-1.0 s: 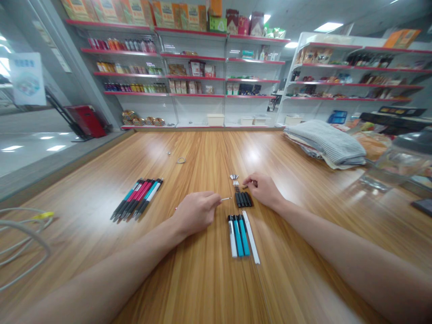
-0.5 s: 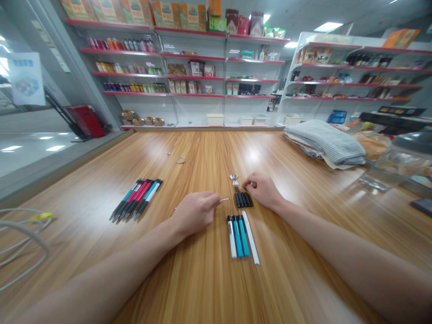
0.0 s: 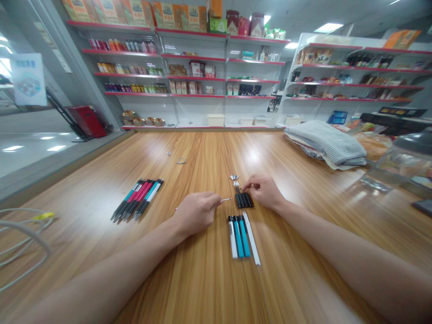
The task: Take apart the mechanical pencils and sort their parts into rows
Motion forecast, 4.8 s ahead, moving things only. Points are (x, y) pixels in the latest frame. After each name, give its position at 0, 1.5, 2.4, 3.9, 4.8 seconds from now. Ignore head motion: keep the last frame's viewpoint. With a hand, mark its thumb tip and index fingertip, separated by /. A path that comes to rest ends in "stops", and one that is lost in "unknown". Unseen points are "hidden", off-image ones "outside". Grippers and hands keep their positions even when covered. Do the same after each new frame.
thin white refill tube: (222, 200) (223, 200) (231, 193) (258, 238) (253, 237)
left hand: (219, 204)/(217, 209) (220, 203)/(217, 209) (220, 202)/(219, 206) (224, 209)/(225, 211) (225, 209)/(220, 217)
right hand: (254, 189)/(244, 191) (250, 189)/(241, 184) (247, 182)/(246, 187) (259, 236)/(267, 242) (254, 237)/(274, 242)

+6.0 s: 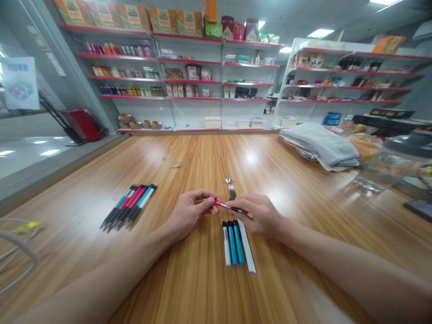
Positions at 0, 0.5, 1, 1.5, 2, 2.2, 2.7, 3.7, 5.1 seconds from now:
red pencil barrel: (226, 206) (231, 205) (247, 180) (250, 170) (245, 178) (243, 180) stops
left hand: (214, 200)/(217, 199) (222, 211)/(226, 209) (218, 201)/(218, 204) (215, 187)/(214, 187) (224, 188)/(222, 189) (224, 188)/(224, 187) (225, 187)/(224, 189) stops
right hand: (236, 213)/(227, 206) (237, 205)/(239, 203) (255, 177)/(253, 184) (257, 168)/(256, 172) (250, 170)/(250, 177) (249, 172)/(249, 178) stops

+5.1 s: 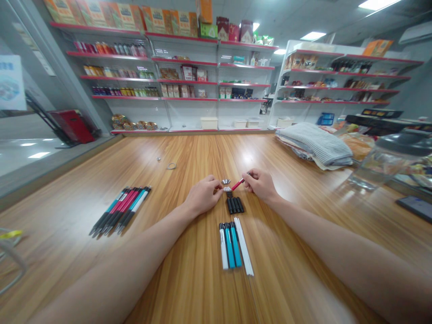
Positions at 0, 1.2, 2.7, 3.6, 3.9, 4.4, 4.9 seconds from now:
red pencil barrel: (240, 183) (239, 182) (218, 233) (217, 238) (216, 241) (217, 245) (218, 246)
left hand: (223, 190)/(223, 191) (225, 190)/(223, 192) (212, 233)/(218, 211) (211, 235)/(223, 220) (212, 236)/(223, 226) (212, 240)/(224, 227) (211, 241)/(226, 226)
right hand: (243, 174)/(245, 181) (242, 174)/(244, 181) (241, 177)/(236, 178) (241, 177)/(236, 180) (241, 178)/(237, 180) (242, 180)/(238, 182) (236, 217)/(249, 213)

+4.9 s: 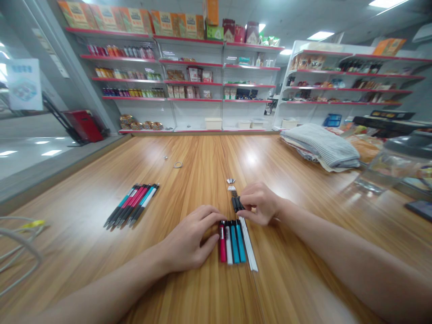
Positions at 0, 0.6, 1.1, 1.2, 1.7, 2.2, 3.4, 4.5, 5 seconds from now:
left hand: (216, 237)/(230, 223) (216, 237)/(229, 229) (216, 237)/(228, 229) (216, 236)/(228, 229) (216, 237)/(229, 227) (217, 237)/(229, 228) (211, 233)/(229, 225) (203, 214)/(210, 212) (188, 204)/(170, 201)
right hand: (240, 216)/(253, 211) (239, 224)/(250, 212) (239, 226)/(250, 212) (239, 226)/(251, 212) (239, 227)/(250, 212) (239, 228)/(252, 212) (238, 230)/(250, 212) (244, 188)/(241, 188) (244, 189)/(241, 188)

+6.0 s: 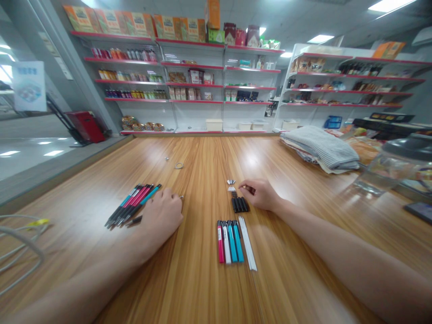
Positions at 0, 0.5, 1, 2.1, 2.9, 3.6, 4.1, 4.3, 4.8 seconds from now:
white mechanical pencil with black grip: (140, 219) (210, 204) (222, 198) (215, 195) (214, 193) (217, 201) (212, 209) stops
left hand: (175, 207)/(175, 204) (201, 220)/(215, 215) (199, 207)/(206, 201) (195, 195)/(200, 193) (188, 190)/(197, 188) (202, 205)/(202, 209) (207, 215)/(209, 219) (208, 217)/(211, 218) (209, 216)/(216, 215)
right hand: (243, 190)/(239, 190) (234, 206)/(227, 185) (236, 197)/(235, 195) (238, 198)/(246, 203) (234, 201)/(240, 200) (237, 198)/(247, 206) (222, 208)/(238, 219) stops

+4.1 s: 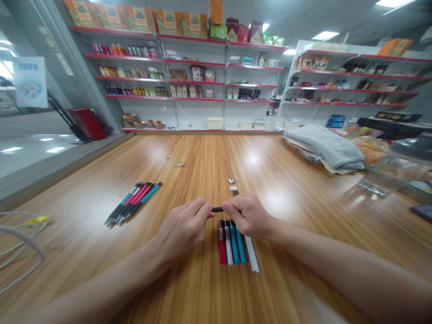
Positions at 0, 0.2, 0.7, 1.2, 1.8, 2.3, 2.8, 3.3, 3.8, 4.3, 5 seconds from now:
small silver pencil tip: hidden hidden hidden hidden hidden hidden (238, 183) (244, 175) (243, 175) (238, 181) (237, 181)
left hand: (208, 215)/(210, 219) (209, 217)/(212, 217) (210, 216)/(218, 215) (210, 216)/(219, 212) (209, 215)/(221, 208) (213, 216)/(218, 208) (205, 213)/(212, 212) stops
right hand: (224, 208)/(240, 219) (225, 210)/(239, 219) (225, 210)/(238, 219) (226, 210)/(238, 218) (227, 207)/(237, 214) (226, 209)/(232, 212) (242, 184)/(239, 185) (248, 178)/(244, 177) (250, 177)/(245, 176) (245, 181)/(240, 180) (241, 182)/(240, 182)

